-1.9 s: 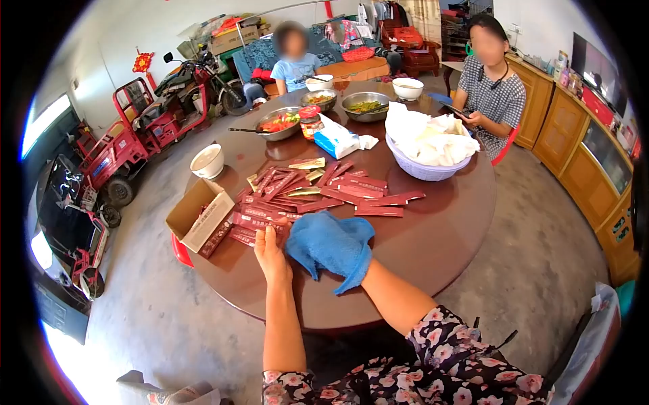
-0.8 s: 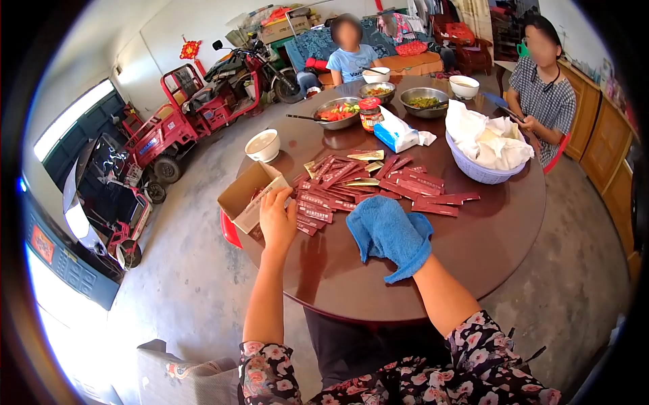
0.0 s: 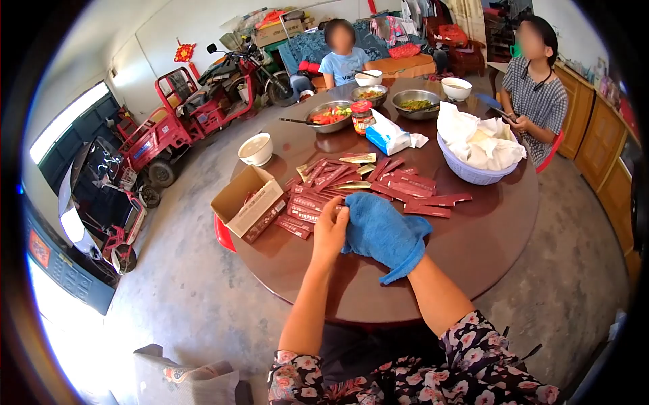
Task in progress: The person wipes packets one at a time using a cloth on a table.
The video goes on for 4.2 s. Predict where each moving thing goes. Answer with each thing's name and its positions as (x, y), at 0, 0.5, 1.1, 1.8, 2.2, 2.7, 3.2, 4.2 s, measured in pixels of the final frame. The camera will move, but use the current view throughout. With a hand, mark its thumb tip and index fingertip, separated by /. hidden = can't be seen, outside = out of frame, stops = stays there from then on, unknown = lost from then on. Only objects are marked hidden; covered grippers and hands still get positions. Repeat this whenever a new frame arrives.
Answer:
blue cloth: (385, 233) (384, 229) (383, 225) (389, 225) (386, 234) (385, 232) (387, 232) (395, 222)
red stick packet: hidden hidden hidden (314, 192) (352, 198) (354, 192) (368, 197) (368, 212)
left hand: (346, 209)/(340, 199) (345, 218)/(345, 213) (293, 221)/(296, 214) (311, 204)/(308, 200) (348, 213)/(347, 203) (353, 219)/(347, 207) (359, 221)/(349, 202) (358, 223)/(359, 218)
right hand: (351, 227)/(349, 217) (354, 227)/(360, 220) (357, 221)/(359, 200) (372, 207)/(372, 202) (359, 233)/(362, 227) (361, 233)/(362, 226) (360, 226)/(357, 223) (368, 217)/(377, 212)

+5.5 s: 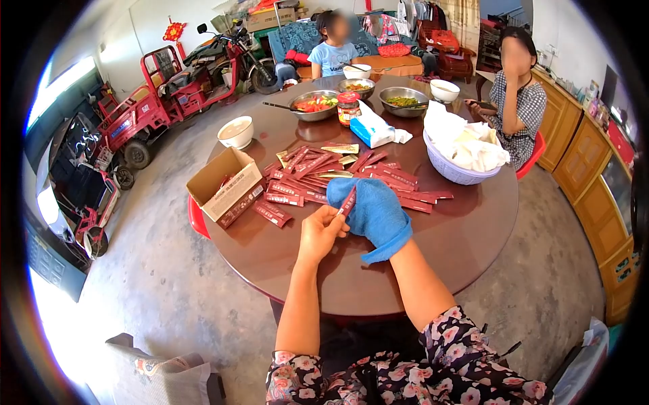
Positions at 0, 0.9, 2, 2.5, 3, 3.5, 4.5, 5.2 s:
blue cloth: (375, 214) (363, 221) (356, 232) (357, 231) stops
red stick packet: (347, 204) (340, 188) (301, 214) (301, 196) (304, 195) (303, 194) (304, 195) (208, 148)
left hand: (342, 214)/(342, 217) (339, 212)/(338, 217) (288, 202)/(302, 199) (315, 202)/(320, 213) (315, 204)/(319, 212) (315, 204)/(317, 211) (311, 203)/(316, 208) (206, 166)/(204, 159)
right hand: (346, 205)/(351, 203) (342, 203)/(344, 209) (322, 238)/(335, 234) (330, 234)/(336, 226) (332, 232)/(336, 225) (330, 233)/(334, 233) (330, 224)/(334, 219) (334, 216)/(334, 216)

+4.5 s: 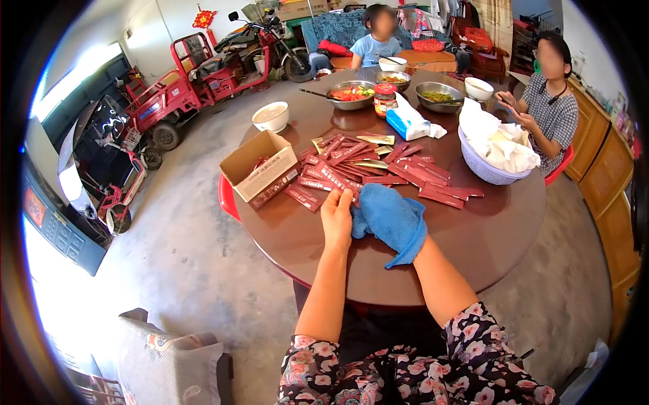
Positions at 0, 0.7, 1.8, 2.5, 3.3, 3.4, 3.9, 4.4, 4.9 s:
blue cloth: (390, 220) (393, 216) (397, 213) (403, 211) (405, 211) (403, 211) (403, 213) (412, 207) (418, 204)
red stick packet: (340, 181) (246, 128) hidden hidden hidden hidden hidden hidden hidden
red stick packet: (302, 197) (302, 197) (333, 190) (366, 171) (379, 171) (378, 168) (384, 171) (381, 194) (389, 194)
left hand: (347, 189)/(351, 195) (242, 147)/(240, 139) (323, 196)/(321, 191) (363, 186)/(360, 172) (369, 195)/(371, 197) (368, 193)/(370, 197) (370, 195)/(372, 201) (378, 201)/(379, 204) (380, 204)/(379, 208)
right hand: (364, 211)/(368, 207) (370, 204)/(370, 204) (370, 202)/(373, 201) (381, 191)/(384, 193) (382, 199)/(383, 197) (379, 200)/(380, 198) (378, 202)/(379, 201) (385, 204)/(391, 196) (389, 204)/(398, 193)

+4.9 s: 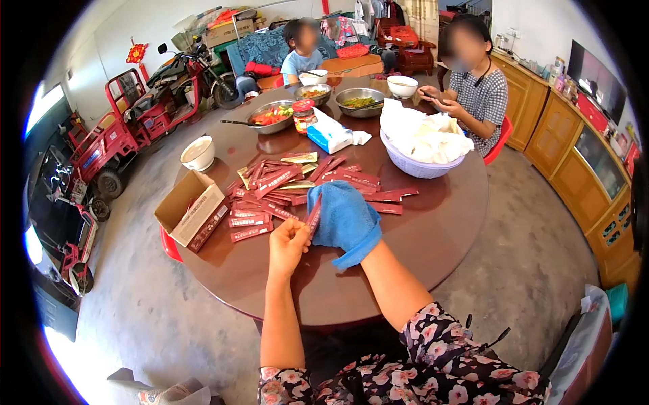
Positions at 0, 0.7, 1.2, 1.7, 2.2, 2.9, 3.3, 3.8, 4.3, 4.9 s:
blue cloth: (345, 219) (340, 218) (330, 227) (321, 243) stops
red stick packet: (314, 215) (298, 196) (300, 187) (275, 209) (267, 220) (269, 209) stops
left hand: (307, 227)/(308, 230) (292, 219)/(295, 222) (300, 222)/(302, 230) (275, 216)/(280, 225) (266, 217)/(270, 224) (278, 216)/(282, 228) (273, 216)/(277, 221) (271, 216)/(275, 222) (276, 215)/(279, 225) (274, 217)/(277, 229)
right hand: (315, 225)/(322, 212) (313, 215)/(320, 203) (302, 215)/(305, 220) (299, 244)/(305, 240) (298, 246)/(304, 242) (295, 238)/(298, 232) (300, 238)/(296, 229) (301, 233)/(301, 226) (299, 237)/(302, 235) (300, 240)/(305, 237)

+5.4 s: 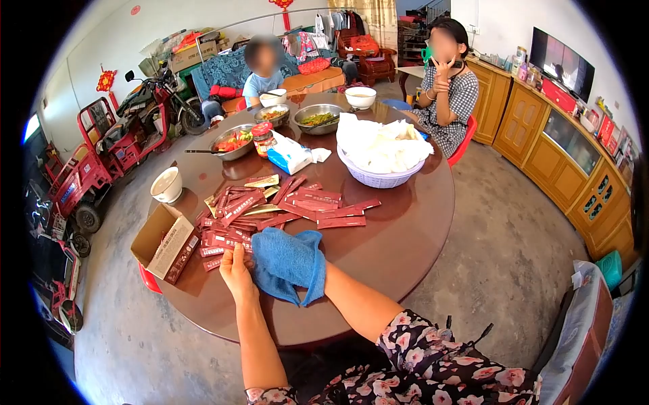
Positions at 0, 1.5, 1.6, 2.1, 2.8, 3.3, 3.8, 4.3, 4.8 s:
red stick packet: (231, 243) (235, 241) (234, 241) (234, 242) (233, 242) (232, 241) (231, 241) (215, 246) (217, 228)
left hand: (237, 243)/(242, 253) (248, 242)/(249, 252) (247, 243)/(249, 253) (247, 244)/(248, 253) (246, 243)/(248, 254) (246, 243)/(248, 254) (245, 242)/(246, 256) (231, 246)/(230, 244) (220, 250)/(214, 239)

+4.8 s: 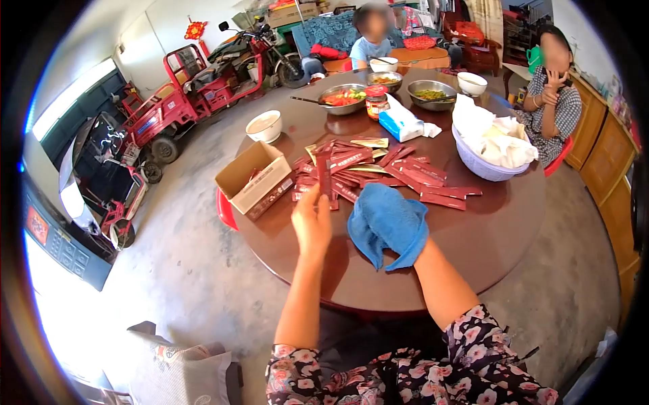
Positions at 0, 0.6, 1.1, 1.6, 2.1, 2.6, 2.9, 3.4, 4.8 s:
blue cloth: (387, 223) (390, 221) (394, 219) (394, 218) (394, 217) (411, 205) (410, 206) (406, 210) (385, 229)
red stick packet: (317, 207) (317, 207) (327, 204) (367, 176) (376, 178) (385, 202) (375, 191) (376, 201) (330, 194)
left hand: (321, 197)/(317, 184) (285, 181)/(287, 178) (315, 214)/(309, 208) (366, 202)/(364, 193) (365, 208)/(367, 210) (372, 218)/(372, 221) (365, 212)/(365, 215) (370, 215)/(369, 218) (336, 198)/(342, 208)
right hand: (366, 216)/(366, 211) (364, 210)/(365, 205) (370, 206)/(372, 200) (368, 212)/(369, 209) (367, 210)/(370, 212) (384, 213)/(388, 202) (387, 202)/(392, 194) (377, 210)/(383, 204) (356, 223)/(353, 219)

